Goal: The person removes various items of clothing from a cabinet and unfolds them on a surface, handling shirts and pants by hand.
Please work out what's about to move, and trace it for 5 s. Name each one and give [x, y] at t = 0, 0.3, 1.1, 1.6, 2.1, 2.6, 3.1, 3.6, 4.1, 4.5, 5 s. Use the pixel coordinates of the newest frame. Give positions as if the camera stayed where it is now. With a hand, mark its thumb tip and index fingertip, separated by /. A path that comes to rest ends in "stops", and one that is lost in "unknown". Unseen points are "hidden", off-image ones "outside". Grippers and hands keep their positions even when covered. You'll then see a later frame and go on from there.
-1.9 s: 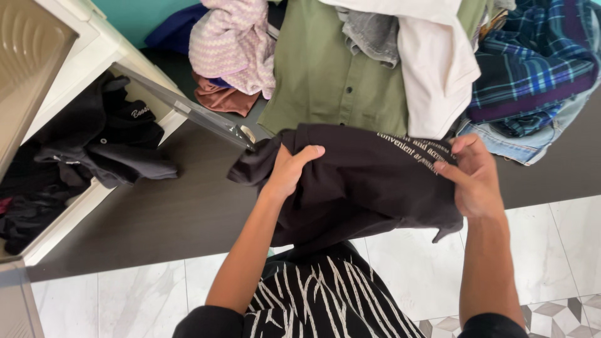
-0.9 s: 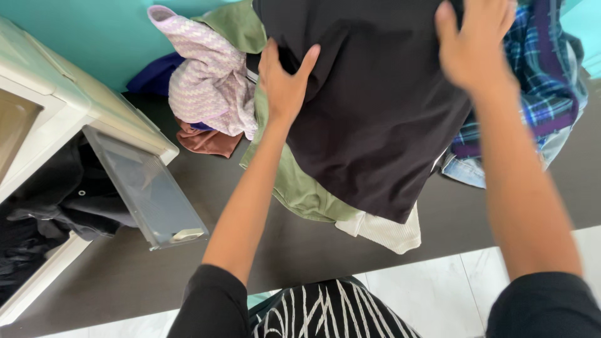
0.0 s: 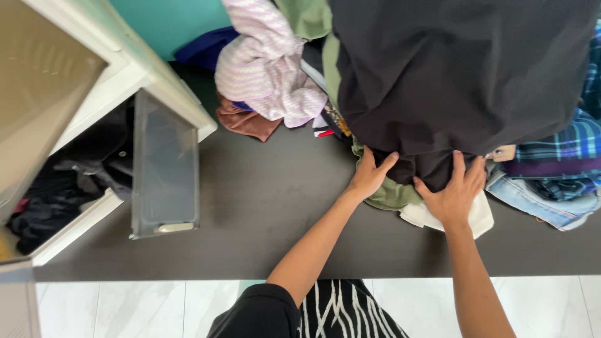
black T-shirt with white text: [455, 75] [440, 80] [370, 134] stops
black hoodie with white lettering: [103, 155] [103, 155] [103, 155] [103, 155] [145, 176] [158, 175] [206, 173] [246, 217] [292, 224] [348, 223] [379, 217]
left hand: [395, 153]/[370, 136] [342, 179]/[340, 164] [174, 230]/[175, 214] [164, 219]/[160, 207] [139, 218]/[148, 202] [148, 187]/[150, 180] [216, 223]/[219, 208] [203, 225]/[205, 209] [243, 225]/[249, 207] [269, 220]/[260, 213] [283, 209]/[289, 209]
right hand: [414, 179]/[458, 150] [398, 191]/[431, 170] [183, 252]/[174, 234] [139, 197]/[129, 168] [185, 187]/[182, 195] [217, 223]/[213, 223] [210, 154]/[201, 161] [253, 204]/[252, 195] [315, 216]/[313, 199] [406, 215]/[411, 187] [457, 232]/[508, 231]

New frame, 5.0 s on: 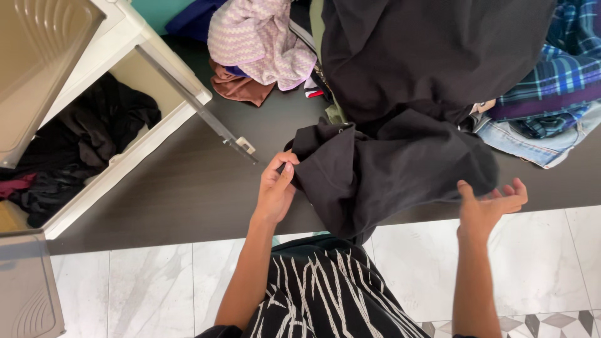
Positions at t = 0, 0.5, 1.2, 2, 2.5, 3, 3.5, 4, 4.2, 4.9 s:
black hoodie with white lettering: [385, 174] [397, 157] [481, 64] [432, 77] [420, 91] stops
dark navy shirt: [56, 174] [56, 174] [56, 174] [56, 174] [56, 174] [56, 174] [56, 174] [106, 129] [115, 124] [198, 181]
charcoal T-shirt with blue graphic: [89, 136] [89, 136] [89, 136] [89, 136] [89, 136] [89, 136] hidden hidden hidden [104, 116]
left hand: [290, 164]/[296, 164] [310, 138]/[335, 91] [399, 129]/[375, 79] [368, 99]/[358, 75] [294, 184]/[292, 173] [162, 202]/[152, 198] [101, 154]/[65, 146] [90, 146]/[76, 146] [76, 153]/[44, 159] [94, 145]/[67, 145]
right hand: [464, 183]/[515, 177] [389, 156]/[397, 151] unknown

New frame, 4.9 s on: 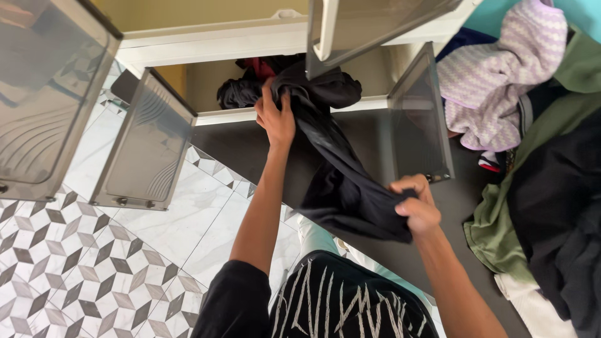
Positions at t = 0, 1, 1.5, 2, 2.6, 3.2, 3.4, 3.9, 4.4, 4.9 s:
dark navy shirt: [352, 188] [379, 211] [485, 259] outside outside outside outside outside outside [573, 186]
charcoal T-shirt with blue graphic: [315, 80] [345, 116] stops
left hand: [287, 93]/[269, 79] [316, 168]/[325, 172] [398, 239]/[385, 203] [428, 236]/[447, 221] [509, 242]/[511, 205] [482, 259]/[500, 251] [470, 210]/[476, 198] outside [499, 249]/[527, 224] [366, 208]/[368, 201]
right hand: [408, 206]/[402, 189] [405, 236]/[404, 222] [542, 254]/[547, 248] outside outside outside outside outside [589, 269]/outside [434, 259]/[457, 239]

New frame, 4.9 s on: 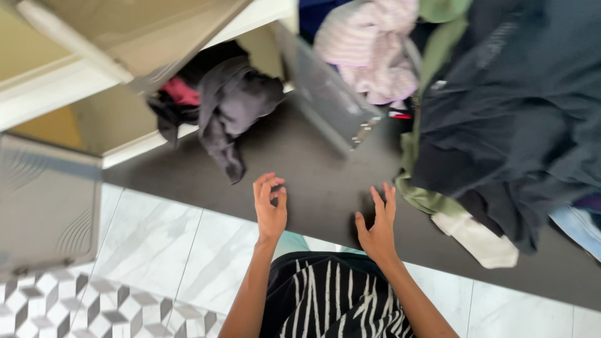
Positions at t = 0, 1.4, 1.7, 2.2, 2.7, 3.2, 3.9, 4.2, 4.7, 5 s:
charcoal T-shirt with blue graphic: [230, 103] [243, 91] [246, 106] [270, 126] [280, 142] [340, 199] [419, 241] [459, 268] [588, 213] [556, 212]
left hand: [282, 189]/[281, 181] [233, 80]/[222, 81] [229, 74]/[212, 58] [255, 94]/[237, 78] [236, 87]/[206, 69] [292, 177]/[282, 162] [286, 211]/[294, 206] [327, 243]/[327, 225] [480, 146]/[455, 84] [479, 201]/[478, 170]
right hand: [358, 214]/[371, 189] [271, 69]/[251, 62] [286, 79]/[268, 74] [346, 124]/[321, 122] [396, 166]/[367, 140] [436, 199]/[422, 185] outside/[580, 225] outside unknown

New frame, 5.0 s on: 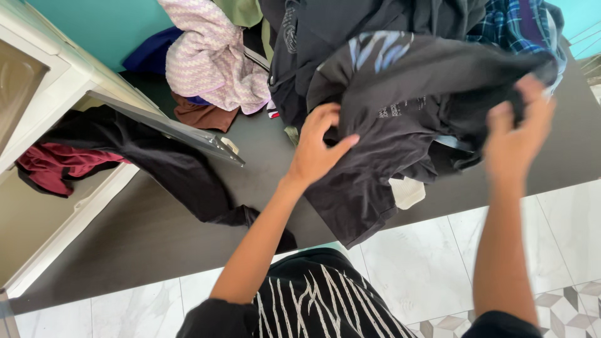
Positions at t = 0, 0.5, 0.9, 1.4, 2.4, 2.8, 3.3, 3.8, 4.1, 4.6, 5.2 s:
charcoal T-shirt with blue graphic: [404, 117] [410, 119] [436, 116] [417, 118] [347, 148] [347, 148] [347, 148] [347, 148] [347, 148] [347, 148] hidden
black garment with orange lettering: [169, 164] [169, 164] [169, 164] [169, 164] [153, 172] [235, 184] [326, 149] [377, 142] [407, 138] [396, 145] [346, 153]
maroon shirt: [61, 164] [61, 164] [61, 164] [61, 164] [184, 208] [199, 215] [192, 198] [274, 176] [281, 151] [287, 149] [273, 154]
left hand: [355, 140]/[341, 115] [368, 164]/[354, 143] [394, 155]/[388, 130] [292, 167]/[293, 161] [178, 219]/[176, 205] [191, 201]/[198, 186] [202, 209]/[234, 205] [314, 165]/[319, 166] [331, 134]/[303, 97] [302, 165]/[302, 149] [215, 238]/[219, 232]
right hand: [493, 116]/[525, 88] [366, 177]/[394, 147] [412, 150]/[425, 124] [363, 184]/[385, 158] [224, 160]/[213, 157] [324, 184]/[311, 188] [418, 99]/[396, 86] unknown

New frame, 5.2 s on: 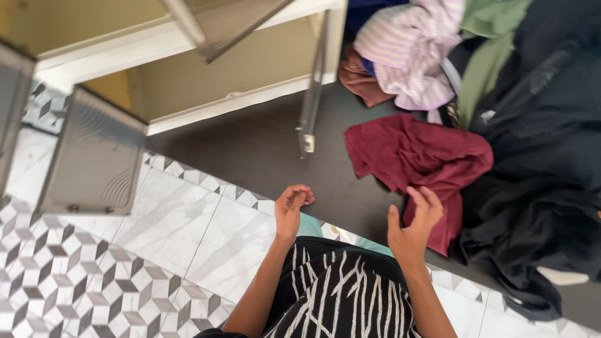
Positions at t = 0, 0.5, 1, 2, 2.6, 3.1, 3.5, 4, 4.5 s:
translucent cabinet door with white handle: [11, 103] [11, 103] [75, 109] [116, 8] [92, 9] [106, 29] [106, 29] hidden hidden
translucent cabinet door with white handle: [230, 21] [230, 21] outside outside outside [168, 1] [168, 1] [168, 1] hidden
translucent cabinet door with white handle: [96, 155] [96, 155] [96, 155] [96, 155] [96, 155] [96, 155] [112, 146] [160, 105] [154, 90]
translucent cabinet door with white handle: [313, 84] [313, 84] [313, 84] [313, 84] [313, 84] [313, 84] [313, 84] [313, 84] [280, 67]
left hand: [303, 193]/[308, 191] [129, 216]/[109, 220] [22, 191]/outside [182, 22]/outside [199, 41]/outside [78, 199]/[21, 228] [113, 210]/[100, 206] [221, 150]/[209, 137] [232, 102]/[211, 83]
right hand: [392, 208]/[411, 190] [271, 141]/[275, 130] [231, 49]/[241, 9] outside [188, 22]/outside [172, 136]/[161, 120] [133, 211]/[118, 187] [291, 187]/[290, 178] [253, 135]/[254, 119]

